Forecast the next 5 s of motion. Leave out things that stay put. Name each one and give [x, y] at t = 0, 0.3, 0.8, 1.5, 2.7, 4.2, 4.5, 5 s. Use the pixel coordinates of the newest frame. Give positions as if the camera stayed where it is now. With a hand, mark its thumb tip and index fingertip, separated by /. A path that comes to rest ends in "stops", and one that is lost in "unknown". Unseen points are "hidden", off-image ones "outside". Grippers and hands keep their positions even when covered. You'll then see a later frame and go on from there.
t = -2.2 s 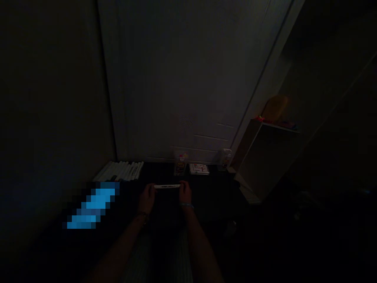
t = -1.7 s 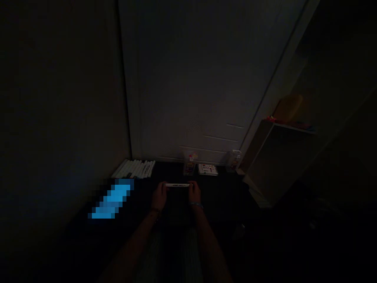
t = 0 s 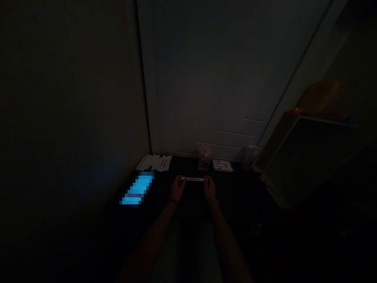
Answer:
white marker pen: [194, 179] [192, 179] [193, 179] [193, 179] [193, 179] [194, 179] [195, 178] [201, 176]

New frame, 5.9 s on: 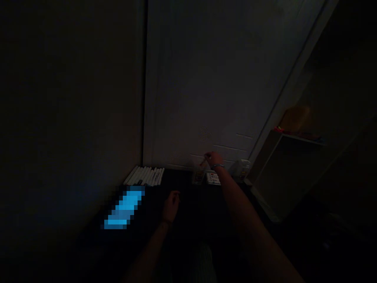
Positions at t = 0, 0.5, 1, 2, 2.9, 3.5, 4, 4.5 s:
white marker pen: [161, 176] [161, 176] [161, 176] [161, 176] [161, 176] [161, 177] [168, 177] [192, 191]
left hand: [179, 196]/[180, 193] [179, 197]/[181, 195] [178, 196]/[180, 194] [178, 196]/[179, 194] [171, 194]/[172, 196] [161, 195]/[169, 202] [162, 194]/[170, 201] unknown
right hand: [206, 155]/[206, 155] [203, 163]/[202, 162] [210, 172]/[208, 168] [194, 196]/[191, 195] [185, 191]/[182, 188] [161, 186]/[160, 182] [169, 186]/[167, 183] [207, 194]/[202, 194]

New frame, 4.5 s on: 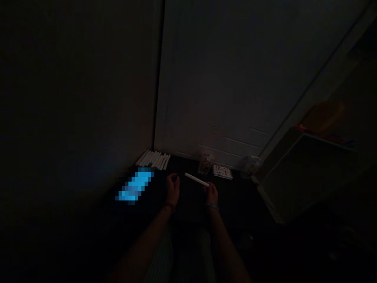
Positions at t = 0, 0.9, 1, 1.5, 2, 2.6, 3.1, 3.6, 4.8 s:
white marker pen: [197, 180] [193, 187] [192, 187] [195, 186] stops
right hand: [211, 185]/[206, 184] [206, 186]/[203, 191] [205, 186]/[202, 191] [209, 185]/[203, 185] stops

